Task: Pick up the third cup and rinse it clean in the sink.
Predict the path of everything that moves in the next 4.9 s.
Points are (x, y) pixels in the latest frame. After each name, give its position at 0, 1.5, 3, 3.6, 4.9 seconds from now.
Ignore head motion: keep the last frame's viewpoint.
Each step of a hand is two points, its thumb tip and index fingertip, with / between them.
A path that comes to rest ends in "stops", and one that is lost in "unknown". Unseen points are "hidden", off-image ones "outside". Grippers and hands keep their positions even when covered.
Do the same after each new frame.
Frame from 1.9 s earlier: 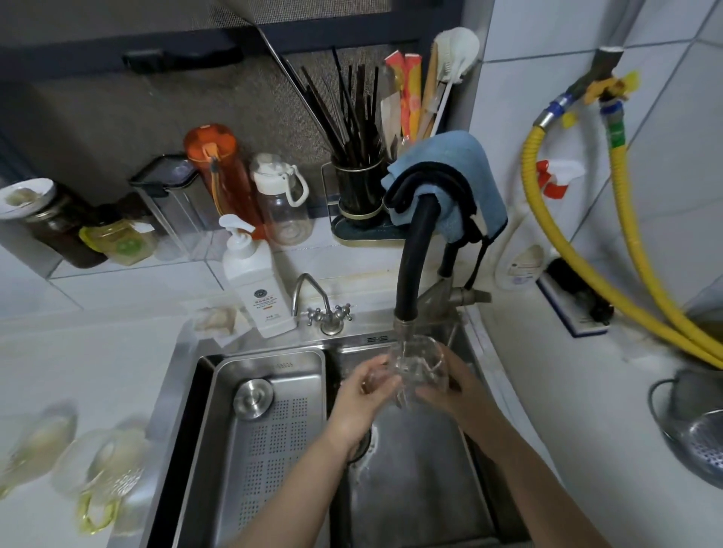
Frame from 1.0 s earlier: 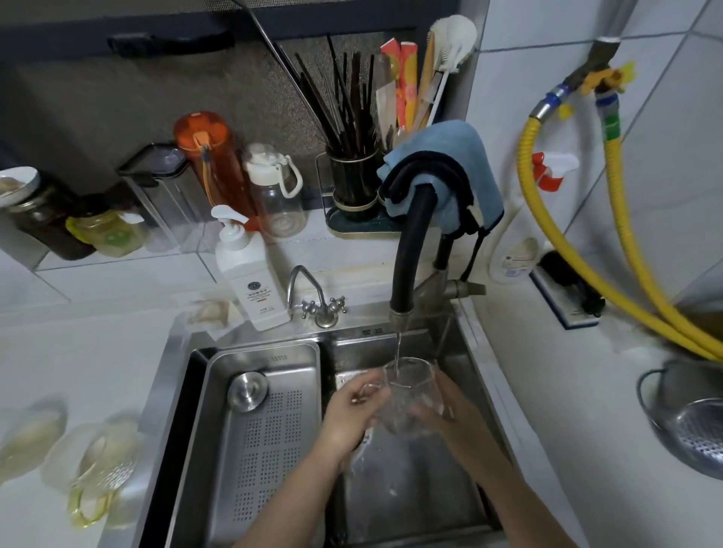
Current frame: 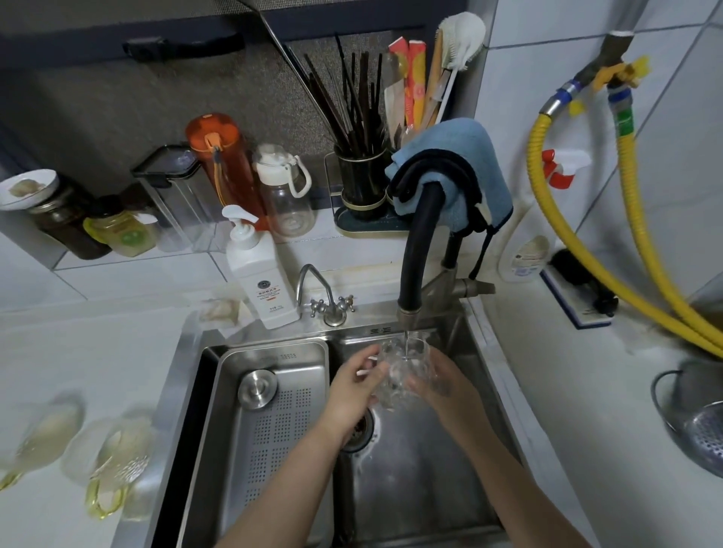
clear glass cup: (402, 369) (401, 353) (394, 365) (380, 356) (381, 353)
left hand: (386, 364)/(382, 346) (385, 322)/(374, 312) (382, 333)/(382, 330) (367, 318)/(373, 328) (356, 320)/(367, 321)
right hand: (404, 380)/(408, 354) (411, 352)/(414, 363) (378, 350)/(370, 348) (375, 361)/(364, 349) (395, 333)/(384, 339)

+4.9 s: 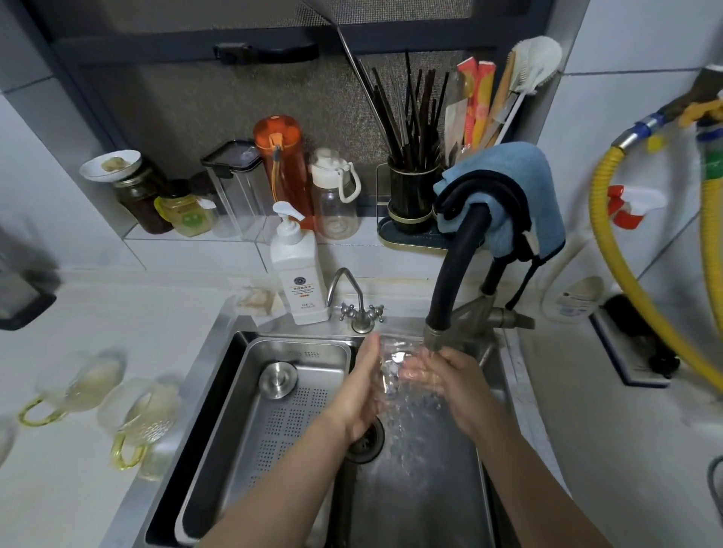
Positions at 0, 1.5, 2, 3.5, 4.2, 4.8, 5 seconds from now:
left hand: (381, 331)/(392, 334) (395, 333)/(405, 358) (410, 350)/(395, 337) (392, 329)/(392, 334) (411, 346)/(390, 331) (403, 351)/(387, 349) (414, 354)/(406, 352)
right hand: (419, 351)/(407, 355) (401, 390)/(390, 375) (415, 366)/(406, 372) (397, 377)/(390, 367) (412, 366)/(403, 352) (398, 370)/(389, 368) (401, 379)/(388, 356)

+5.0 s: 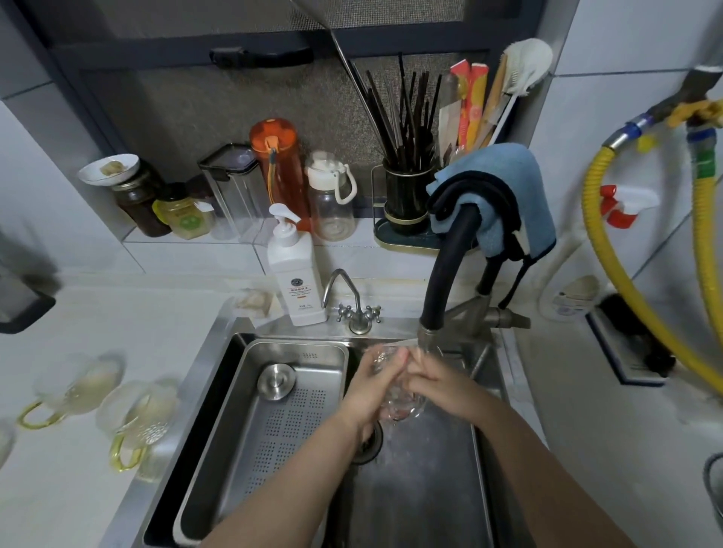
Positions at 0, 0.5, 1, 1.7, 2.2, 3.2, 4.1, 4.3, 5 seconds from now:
clear glass cup: (399, 382) (402, 373) (388, 369) (402, 371) (410, 395) (398, 382) (446, 386) (414, 387) (429, 391)
left hand: (409, 354)/(402, 352) (396, 353)/(390, 337) (392, 354)/(375, 339) (376, 350)/(389, 358) (385, 382)/(388, 367) (385, 363)/(381, 357) (457, 366)/(426, 348) (416, 403)/(396, 358) (426, 409)/(412, 371)
right hand: (397, 379)/(383, 357) (416, 343)/(404, 352) (388, 361)/(384, 355) (390, 378)/(410, 342) (389, 418)/(415, 362) (395, 370)/(408, 353) (449, 374)/(453, 371) (407, 412)/(432, 366) (432, 420)/(438, 378)

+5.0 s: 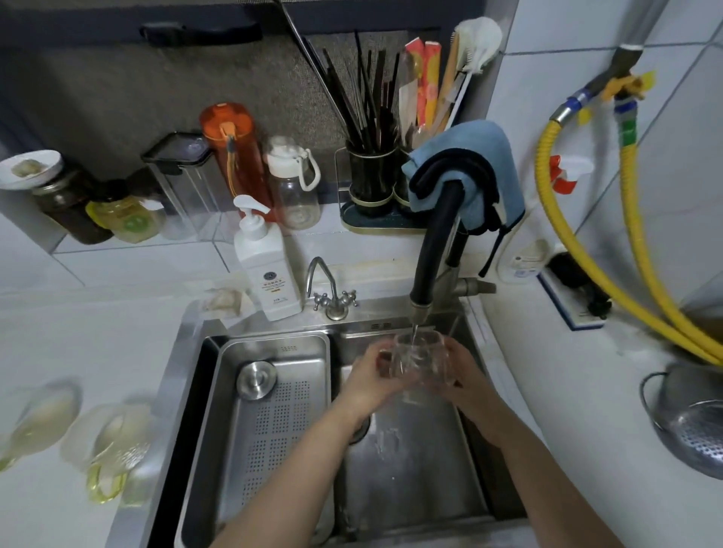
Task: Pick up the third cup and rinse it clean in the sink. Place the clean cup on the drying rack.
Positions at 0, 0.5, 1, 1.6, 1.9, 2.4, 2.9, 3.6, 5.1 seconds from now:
clear glass cup: (419, 363) (396, 354) (432, 351) (419, 346) (408, 359) (397, 398) (399, 430) (342, 494) outside
left hand: (420, 380)/(401, 346) (394, 347)/(377, 329) (431, 344)/(412, 331) (408, 328)/(400, 341) (404, 335)/(389, 339) (392, 392)/(394, 393) (391, 433)/(392, 409) (329, 515)/(309, 477) outside
right hand: (425, 389)/(425, 349) (396, 344)/(403, 322) (441, 318)/(427, 347) (472, 301)/(478, 294) (459, 309)/(459, 304) (402, 396)/(398, 392) (398, 438)/(426, 408) (346, 510)/(368, 438) outside

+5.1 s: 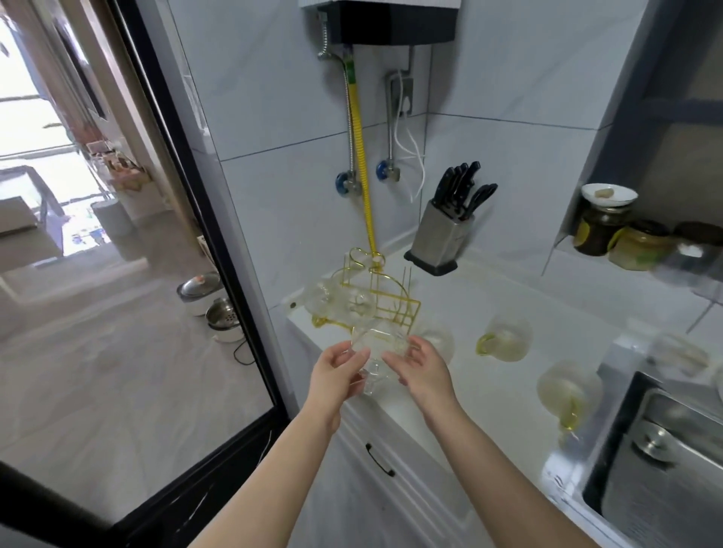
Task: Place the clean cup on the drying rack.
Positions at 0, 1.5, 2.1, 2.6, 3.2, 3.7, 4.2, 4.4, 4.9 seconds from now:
clear glass cup: (378, 349) (389, 330) (384, 324) (380, 333) (361, 337) (352, 338) (344, 318) (341, 310) (333, 291)
gold wire drying rack: (373, 296) (373, 296) (371, 298) (373, 297) (382, 307) (382, 312) (366, 313) (367, 310) (376, 305)
glass cup with yellow handle: (321, 298) (321, 298) (317, 300) (322, 293) (341, 273) (344, 269) (351, 259) (364, 259) (388, 254)
left hand: (368, 348)/(356, 342) (369, 314)/(365, 316) (363, 259)/(354, 250) (369, 255)/(359, 242) (388, 260)/(375, 243) (388, 266)/(375, 242) (369, 272)/(374, 243) (371, 274)/(383, 247) (379, 269)/(398, 245)
right hand: (380, 352)/(404, 332) (395, 319)/(405, 316) (379, 269)/(393, 258) (374, 264)/(383, 251) (392, 274)/(392, 263) (417, 294)/(422, 284) (386, 305)/(397, 291) (382, 311)/(401, 289) (376, 304)/(410, 290)

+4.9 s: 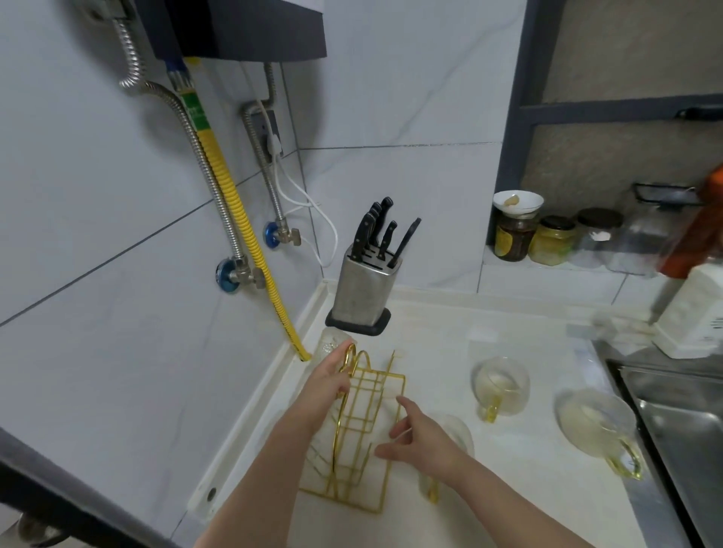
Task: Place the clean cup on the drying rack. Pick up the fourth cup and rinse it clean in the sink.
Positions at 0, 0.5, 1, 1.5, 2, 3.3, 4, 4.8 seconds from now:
textured glass cup with yellow handle: (447, 446) (447, 446) (445, 443) (485, 441) outside outside outside outside
left hand: (347, 387)/(355, 339) (359, 388)/(344, 363) (429, 451)/(420, 434) (446, 443)/(450, 424) outside outside outside outside
right hand: (372, 449)/(394, 391) (459, 440)/(460, 416) (453, 480)/(466, 427) (480, 483)/(488, 429) outside outside outside outside

